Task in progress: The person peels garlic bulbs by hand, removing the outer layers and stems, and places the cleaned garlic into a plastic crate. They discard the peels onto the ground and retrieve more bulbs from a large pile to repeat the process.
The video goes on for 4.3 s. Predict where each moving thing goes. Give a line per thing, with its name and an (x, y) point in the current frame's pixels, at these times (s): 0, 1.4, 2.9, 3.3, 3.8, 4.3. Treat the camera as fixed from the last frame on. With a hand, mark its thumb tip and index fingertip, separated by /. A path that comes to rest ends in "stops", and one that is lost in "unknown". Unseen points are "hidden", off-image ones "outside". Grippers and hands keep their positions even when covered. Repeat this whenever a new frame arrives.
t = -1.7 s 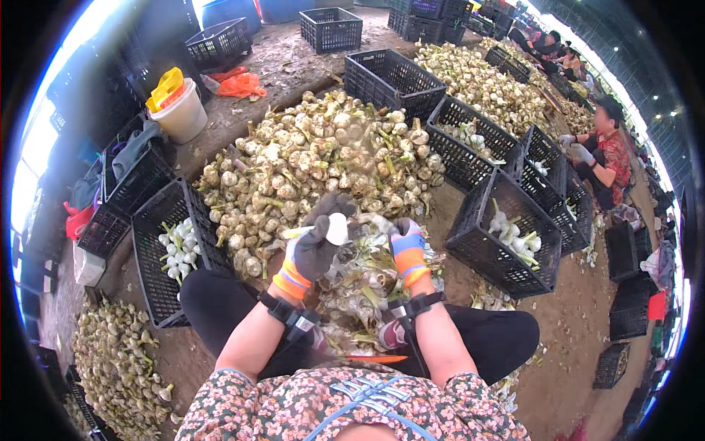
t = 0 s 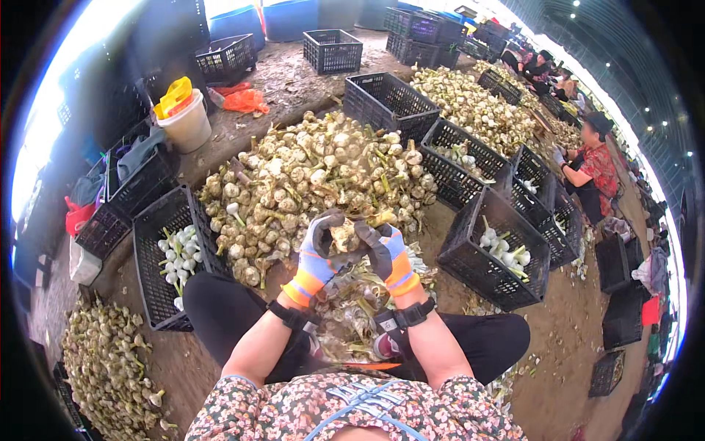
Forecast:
large garlic bulb with stem: (347, 235) (358, 245) (334, 245) (319, 241) (325, 241) (313, 230)
left hand: (358, 258)/(339, 221) (336, 259)/(342, 219) (335, 237)/(332, 225) (293, 217)/(320, 206) (309, 215)/(332, 210) (286, 212)/(310, 201)
right hand: (360, 229)/(355, 226) (400, 239)/(399, 230) (351, 255)/(349, 252) (376, 259)/(381, 252) (350, 241)/(344, 230) (353, 257)/(350, 247)

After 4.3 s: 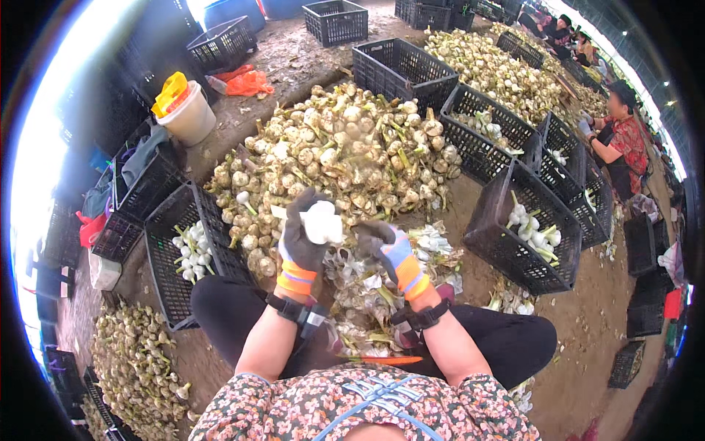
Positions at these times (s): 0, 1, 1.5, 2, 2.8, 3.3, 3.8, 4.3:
large garlic bulb with stem: (321, 223) (480, 205) hidden hidden hidden hidden hidden hidden
garlic bulb with stem: hidden hidden (400, 200) (356, 218) (362, 219) (363, 232) (364, 247) (362, 256)
left hand: (289, 206)/(316, 190) (331, 214)/(333, 203) (354, 230)/(339, 212) (365, 233)/(352, 206) (366, 232)/(356, 203) (370, 239)/(370, 219) (381, 270)/(369, 209) (369, 273)/(368, 214)
right hand: (369, 247)/(366, 236) (454, 205)/(446, 194) (408, 203)/(403, 198) (366, 208)/(362, 208) (380, 229)/(374, 224) (388, 237)/(382, 227) (394, 240)/(397, 227) (377, 253)/(379, 239)

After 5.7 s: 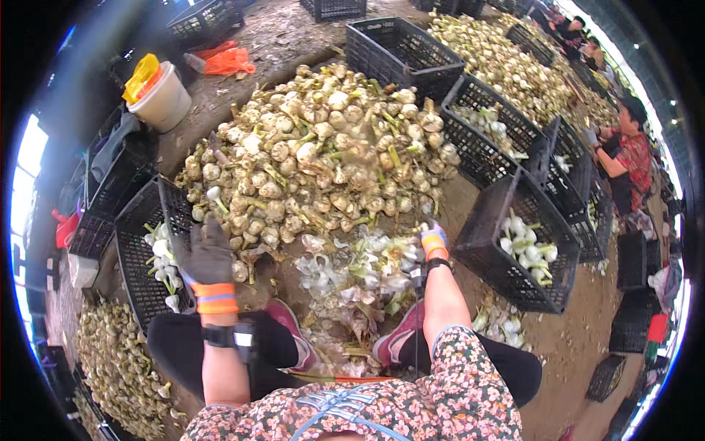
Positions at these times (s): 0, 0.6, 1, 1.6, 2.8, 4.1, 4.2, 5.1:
garlic bulb with stem: hidden (313, 227) (305, 249) (311, 250) (299, 262) (234, 269) (230, 266) (221, 266)
left hand: (176, 239)/(194, 222) (317, 246)/(298, 211) (321, 268)/(297, 241) (302, 265)/(304, 223) (300, 278)/(283, 239) (212, 263)/(229, 242) (205, 261)/(223, 237) (196, 264)/(210, 238)
right hand: (420, 229)/(426, 220) (334, 228)/(326, 225) (323, 247)/(321, 239) (343, 264)/(335, 244) (315, 280)/(317, 265) (293, 243)/(293, 241) (301, 241)/(301, 241) (267, 252)/(267, 248)

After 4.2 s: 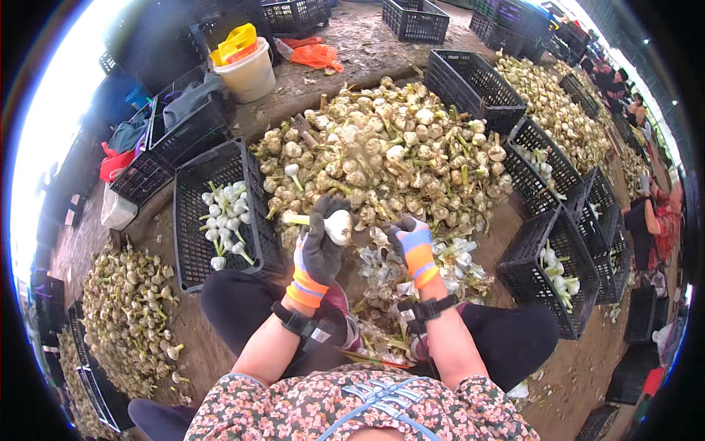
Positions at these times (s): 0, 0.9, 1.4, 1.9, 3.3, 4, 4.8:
garlic bulb with stem: (337, 227) (325, 226) (334, 235) (244, 204) hidden hidden hidden
garlic bulb with stem: hidden hidden hidden (382, 213) (413, 235) (407, 238) (406, 271)
left hand: (317, 215)/(333, 201) (302, 217)/(317, 199) (335, 234)/(341, 219) (225, 216)/(253, 195) (414, 252)/(408, 216) (413, 257)/(406, 218) (422, 294)/(423, 233)
right hand: (389, 226)/(389, 226) (363, 227)/(361, 224) (350, 238)/(346, 238) (374, 230)/(378, 219) (435, 247)/(432, 231) (430, 249)/(426, 238) (426, 272)/(421, 258)

